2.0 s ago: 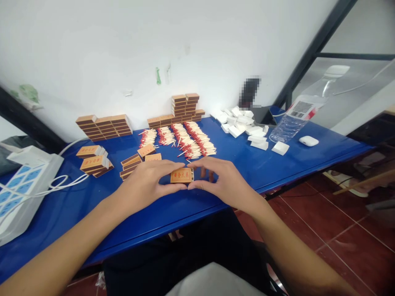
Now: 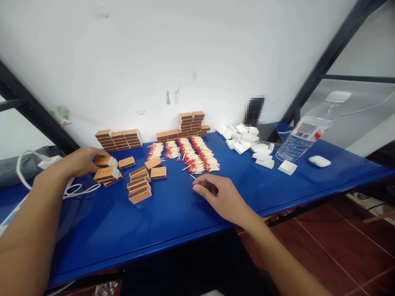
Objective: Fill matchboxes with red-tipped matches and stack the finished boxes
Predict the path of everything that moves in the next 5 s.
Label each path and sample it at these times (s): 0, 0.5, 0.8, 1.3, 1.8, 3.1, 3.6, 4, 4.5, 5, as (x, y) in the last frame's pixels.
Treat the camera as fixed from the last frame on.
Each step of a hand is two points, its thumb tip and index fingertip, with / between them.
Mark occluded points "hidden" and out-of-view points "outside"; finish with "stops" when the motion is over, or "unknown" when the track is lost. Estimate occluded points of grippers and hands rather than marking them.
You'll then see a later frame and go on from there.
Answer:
small stack of orange matchboxes: (104, 162) (113, 145) (138, 125) (153, 134) (152, 137) stops
left hand: (112, 161)/(110, 159) (124, 154)/(110, 145) (141, 131)/(136, 124) (147, 137)/(149, 136) (146, 141)/(147, 139) (146, 139)/(149, 133) (150, 139)/(154, 137) stops

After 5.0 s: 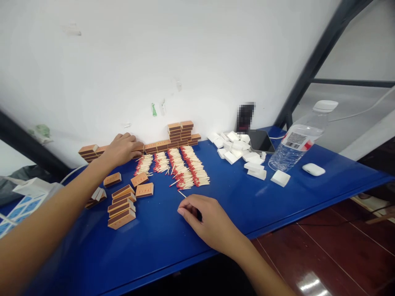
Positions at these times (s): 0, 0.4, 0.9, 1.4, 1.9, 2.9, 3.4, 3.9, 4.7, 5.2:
orange matchbox: (112, 180) (112, 180) (112, 180) (112, 180) (112, 180) (112, 180) (112, 180) (112, 180) (132, 150) hidden
small stack of orange matchboxes: (139, 150) (140, 152) (139, 152) (139, 153) (139, 152) (132, 156) stops
left hand: (139, 151)/(141, 150) (143, 151)/(143, 150) (141, 150)/(142, 150) (141, 152)/(141, 151) (136, 149)/(141, 155) (86, 133)/(90, 129) (93, 164)/(80, 172) (101, 168)/(89, 176) stops
right hand: (181, 210)/(180, 214) (181, 210)/(179, 215) (181, 210)/(180, 214) (181, 209)/(180, 214) (182, 206)/(181, 215) (183, 204)/(181, 211) (143, 150)/(143, 153) (122, 176)/(117, 169) (134, 153)/(133, 148) (106, 168)/(114, 163)

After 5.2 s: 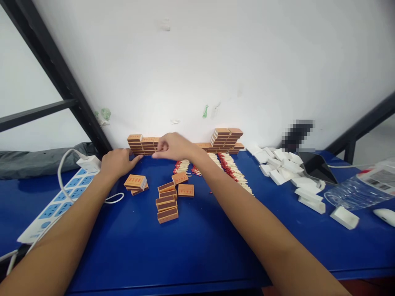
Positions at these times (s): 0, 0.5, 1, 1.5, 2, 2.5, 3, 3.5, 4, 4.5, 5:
orange matchbox: (135, 181) (157, 152) (174, 140) (172, 139) (172, 139) (172, 139) hidden hidden hidden hidden hidden
pair of orange matchboxes: (137, 187) (137, 187) (137, 187) (135, 184) (171, 139) (183, 135) (178, 141) (177, 141) (172, 142) (175, 141) (179, 140)
right hand: (155, 157)/(161, 153) (158, 160)/(158, 152) (176, 143)/(173, 141) (136, 194)/(142, 179) (169, 151)/(171, 144) (178, 139)/(185, 144) (173, 138)/(173, 141) (173, 138)/(171, 144) (168, 138)/(169, 145) (170, 137)/(173, 144) (175, 138)/(179, 145)

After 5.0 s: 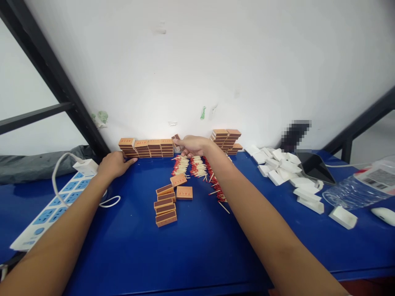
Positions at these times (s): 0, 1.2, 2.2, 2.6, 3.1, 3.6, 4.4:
pair of orange matchboxes: (177, 142) (164, 155) (169, 155) (169, 155) (172, 154) (175, 152) (177, 151)
orange matchbox: (127, 141) (129, 148) (145, 155) (145, 155) (145, 155) (145, 155) (145, 163)
left hand: (137, 159)/(126, 166) (136, 152)/(127, 151) (137, 155)/(129, 157) (136, 151)/(128, 154) (136, 148)/(128, 149) (140, 148)/(131, 144) (149, 165)/(142, 165)
right hand: (173, 140)/(177, 147) (159, 161)/(170, 162) (164, 160)/(177, 163) (166, 161)/(177, 162) (171, 160)/(181, 162) (175, 161)/(184, 160) (178, 160)/(190, 158)

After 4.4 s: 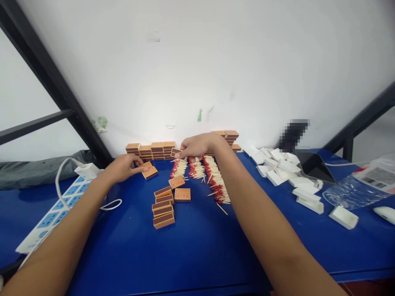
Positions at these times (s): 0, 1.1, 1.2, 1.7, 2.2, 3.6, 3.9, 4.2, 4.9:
pair of orange matchboxes: (176, 153) (181, 147) (182, 146) (183, 143) (171, 148) (171, 149) (167, 150) (162, 153) (159, 149)
orange matchbox: (145, 166) (143, 144) stops
left hand: (149, 168)/(142, 168) (144, 149)/(143, 143) (146, 148)/(145, 144) (143, 144)/(138, 139) (140, 147)/(124, 137) (142, 152)/(127, 162) (140, 153)/(127, 162) (141, 157)/(127, 164) (143, 155)/(130, 163)
right hand: (176, 162)/(188, 160) (181, 156)/(191, 155) (183, 154)/(192, 154) (182, 149)/(190, 151) (171, 155)/(177, 153) (170, 156)/(178, 156) (164, 155)/(171, 156) (158, 157)/(165, 159) (155, 152)/(157, 155)

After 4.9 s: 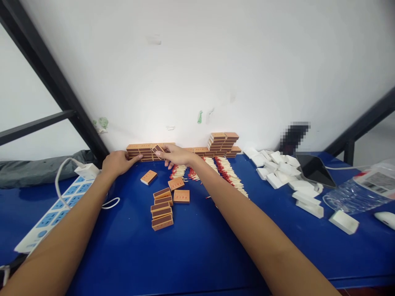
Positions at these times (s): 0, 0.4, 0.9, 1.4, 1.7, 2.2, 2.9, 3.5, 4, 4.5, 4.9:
pair of orange matchboxes: (159, 150) (162, 152) (179, 144) (177, 145) (176, 146) (148, 140) (145, 142) stops
orange matchbox: (149, 177) (149, 177) (149, 177) (149, 177) (150, 176) (142, 162) (132, 145) stops
left hand: (143, 155)/(130, 164) (144, 158)/(130, 163) (141, 159)/(130, 162) (142, 160)/(125, 164) (155, 182)/(143, 179) unknown
right hand: (154, 153)/(157, 156) (159, 156)/(166, 158) (175, 148)/(183, 153) (174, 150)/(182, 153) (173, 153)/(181, 152) (148, 146)/(151, 140) (145, 146)/(145, 140) (157, 150)/(159, 141) (157, 148)/(159, 139) (173, 105)/(181, 105) (221, 158)/(223, 160)

